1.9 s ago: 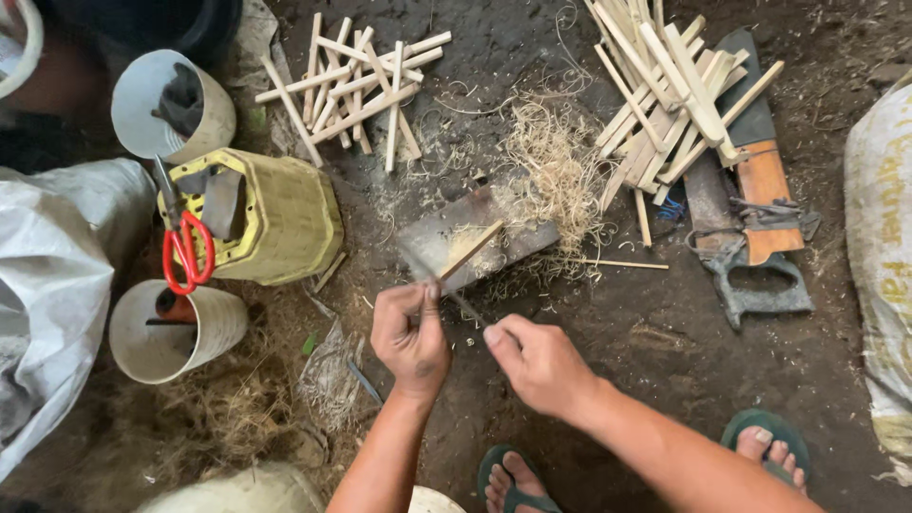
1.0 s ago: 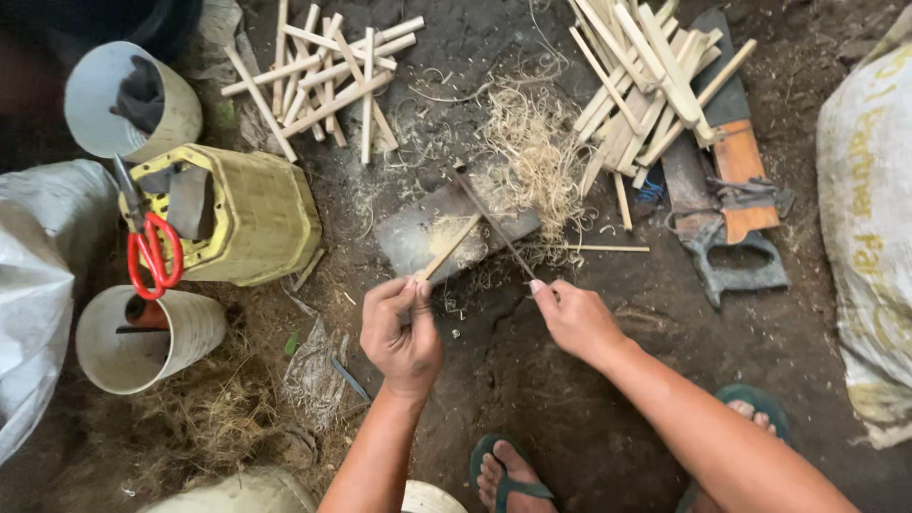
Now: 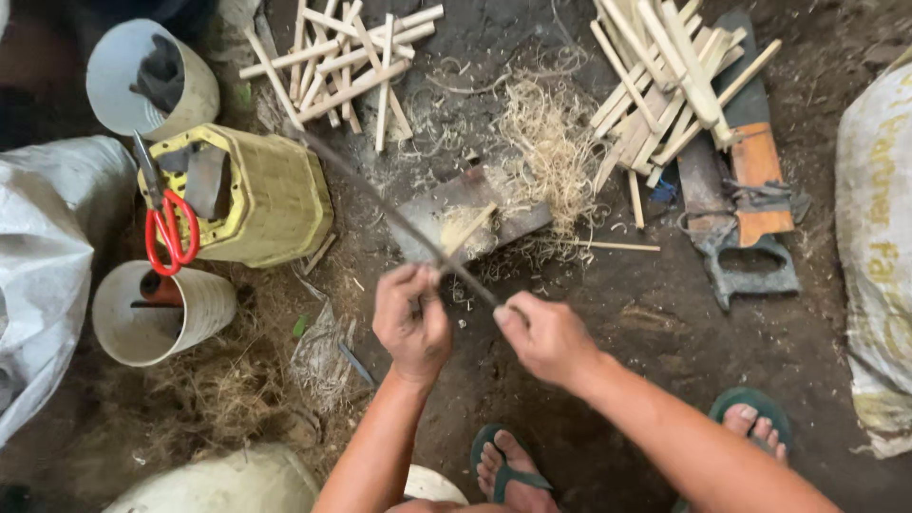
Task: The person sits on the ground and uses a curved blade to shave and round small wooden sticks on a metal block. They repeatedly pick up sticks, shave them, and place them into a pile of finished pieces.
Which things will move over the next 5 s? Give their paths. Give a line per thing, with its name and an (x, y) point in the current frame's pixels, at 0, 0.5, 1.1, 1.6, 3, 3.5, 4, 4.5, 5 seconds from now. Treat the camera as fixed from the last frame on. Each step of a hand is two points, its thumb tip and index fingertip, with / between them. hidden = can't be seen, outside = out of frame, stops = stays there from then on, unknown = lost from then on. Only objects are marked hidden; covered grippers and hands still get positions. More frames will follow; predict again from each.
long curved machete with wooden handle: (445, 261) (508, 241) (514, 248) (513, 242) (451, 264) (452, 274) (507, 247) (436, 272) (446, 267)
right hand: (507, 308)/(518, 315) (527, 277)/(544, 300) (533, 272)/(547, 291) (527, 281)/(542, 307) (502, 310)/(517, 314) (508, 314)/(521, 318) (530, 285)/(544, 299) (498, 324)/(507, 332) (514, 316)/(526, 316)

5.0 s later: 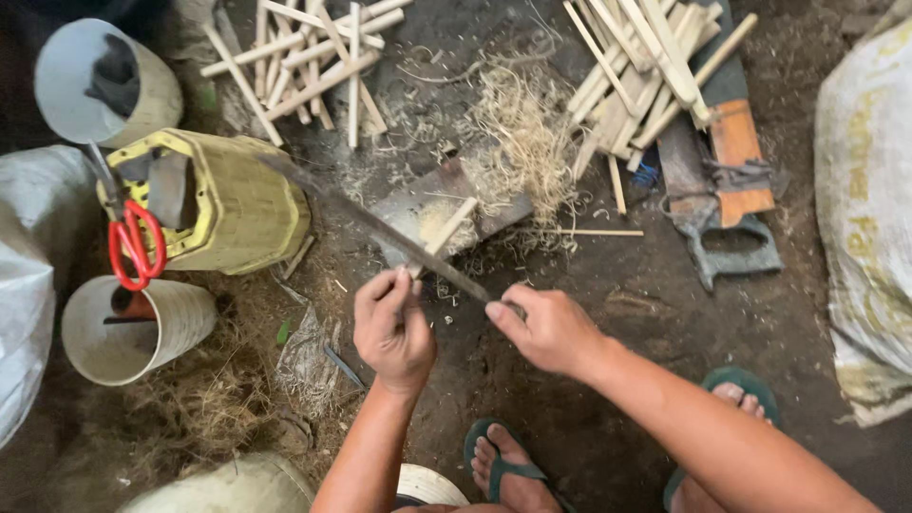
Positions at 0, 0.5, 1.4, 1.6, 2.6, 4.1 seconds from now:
long curved machete with wooden handle: (430, 262) (465, 266) (429, 271) (463, 245) (488, 249) (493, 221)
right hand: (501, 309)/(514, 308) (507, 311)/(520, 325) (497, 306)/(521, 311) (510, 288)/(533, 305) (516, 281)/(536, 305) (527, 254)/(552, 275)

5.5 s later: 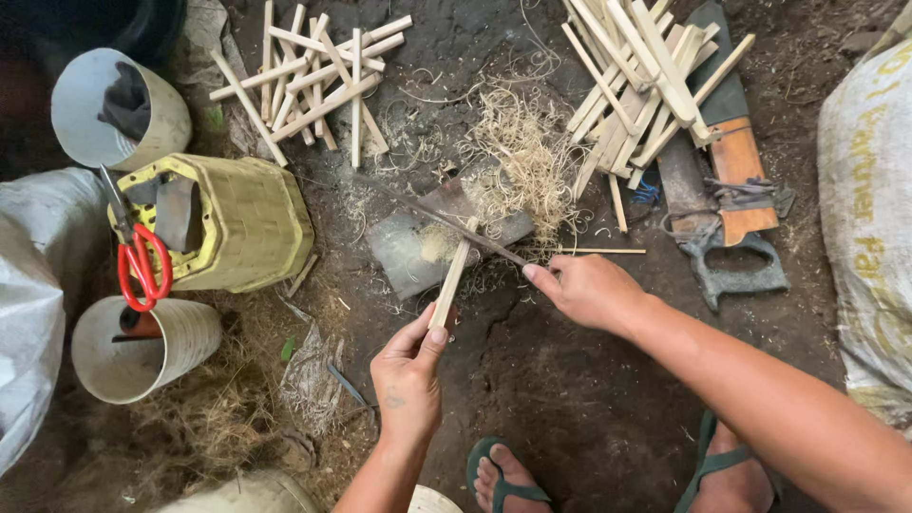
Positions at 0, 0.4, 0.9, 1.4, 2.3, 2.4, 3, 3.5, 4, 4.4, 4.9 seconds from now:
long curved machete with wooden handle: (480, 241) (502, 237) (451, 287) (502, 255) (483, 270) (510, 237) (466, 269) (502, 261) (500, 275) (515, 268) (455, 305)
left hand: (443, 328)/(434, 303) (445, 329)/(434, 303) (446, 334)/(435, 307) (451, 339)/(439, 309) (445, 333)/(436, 303) (446, 338)/(439, 306) (431, 350)/(438, 310) (438, 353)/(445, 310) (440, 355)/(444, 308) (442, 349)/(443, 310) (436, 349)/(434, 315)
right hand: (523, 271)/(552, 284) (543, 259)/(575, 280) (518, 316)/(543, 319) (528, 289)/(556, 306) (539, 302)/(559, 313) (541, 274)/(558, 283) (528, 304)/(557, 317) (538, 285)/(561, 305) (537, 305)/(558, 323) (541, 291)/(563, 312) (524, 328)/(543, 339)

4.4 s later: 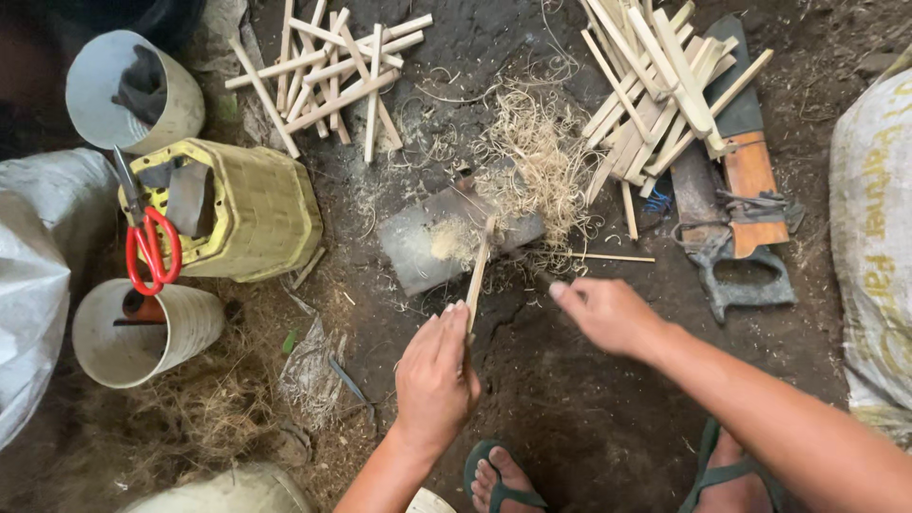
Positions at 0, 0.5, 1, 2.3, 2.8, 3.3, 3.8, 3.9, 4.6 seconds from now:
long curved machete with wooden handle: (530, 266) (468, 299) (475, 284) (496, 243) (505, 240) (503, 251) (487, 254) (465, 277) (464, 288)
right hand: (555, 290)/(575, 313) (537, 326)/(554, 338) (541, 316)/(569, 322) (527, 276)/(550, 295) (537, 270)/(563, 293) (532, 280)/(558, 300) (528, 282)/(561, 293) (526, 303)/(557, 309) (533, 309)/(565, 317)

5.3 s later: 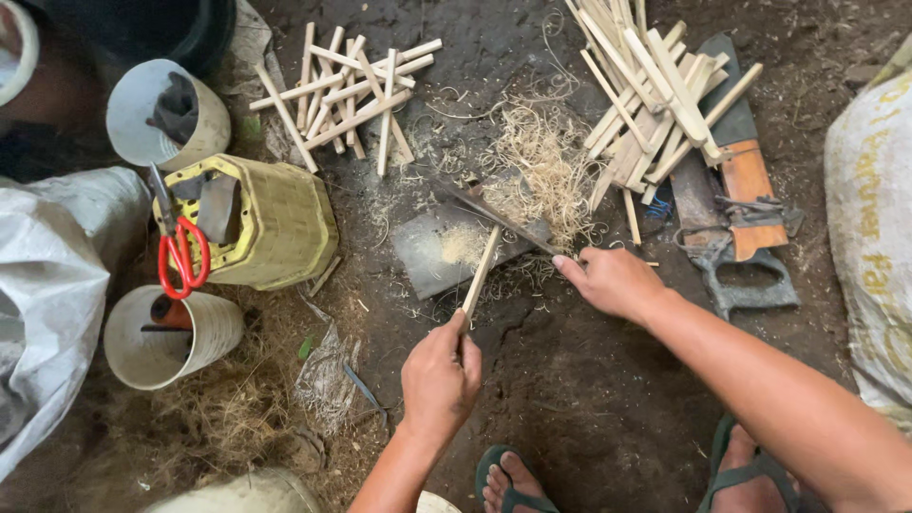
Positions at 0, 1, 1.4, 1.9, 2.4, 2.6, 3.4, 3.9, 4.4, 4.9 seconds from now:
long curved machete with wooden handle: (519, 231) (522, 227) (495, 282) (541, 237) (523, 262) (523, 262) (523, 262) (523, 262) (523, 262) (525, 246)
pale wooden stick: (480, 276) (488, 278) (489, 278) (459, 281) (521, 322) (532, 328) (538, 315) (536, 304) (515, 374) (426, 299)
left hand: (466, 339)/(461, 311) (475, 323)/(488, 314) (478, 324)/(480, 306) (423, 335)/(452, 328) (481, 370)/(513, 374) (484, 387)/(516, 390) (489, 399)/(508, 379) (486, 383)/(480, 360) (471, 328)/(480, 293) (385, 277)/(391, 271)
right hand: (555, 255)/(586, 272) (563, 249)/(596, 259) (546, 305)/(577, 305) (570, 264)/(608, 265) (528, 302)/(515, 300) (565, 265)/(552, 272) (585, 240)/(574, 241) (579, 263)/(560, 251) (499, 326)/(489, 345) (552, 299)/(573, 250)

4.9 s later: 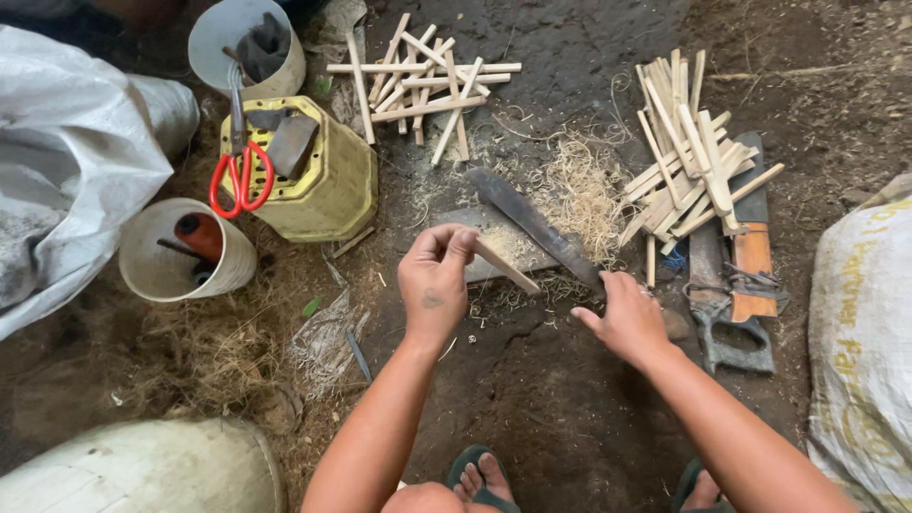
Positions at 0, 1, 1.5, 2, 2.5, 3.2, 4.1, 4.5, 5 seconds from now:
long curved machete with wooden handle: (569, 254) (524, 273) (546, 253) (528, 268) (497, 264) (560, 260) (557, 258) (552, 259) (526, 270)
pale wooden stick: (497, 262) (520, 241) (522, 235) (522, 232) (534, 232) (531, 234) (541, 244) (537, 245) (532, 239)
left hand: (469, 232)/(471, 231) (481, 258)/(483, 260) (485, 255)/(487, 265) (485, 249)/(484, 259) (500, 258)/(498, 254) (497, 256)/(496, 252) (513, 279)/(514, 274) (509, 280)/(511, 275) (494, 272)/(496, 271)
right hand: (579, 307)/(607, 269) (543, 298)/(542, 327) (552, 283)/(554, 313) (558, 304)/(557, 326) (551, 323)/(547, 339) (570, 295)/(568, 324) (567, 293)/(570, 316) (568, 290)/(568, 316) (553, 314)/(554, 333)

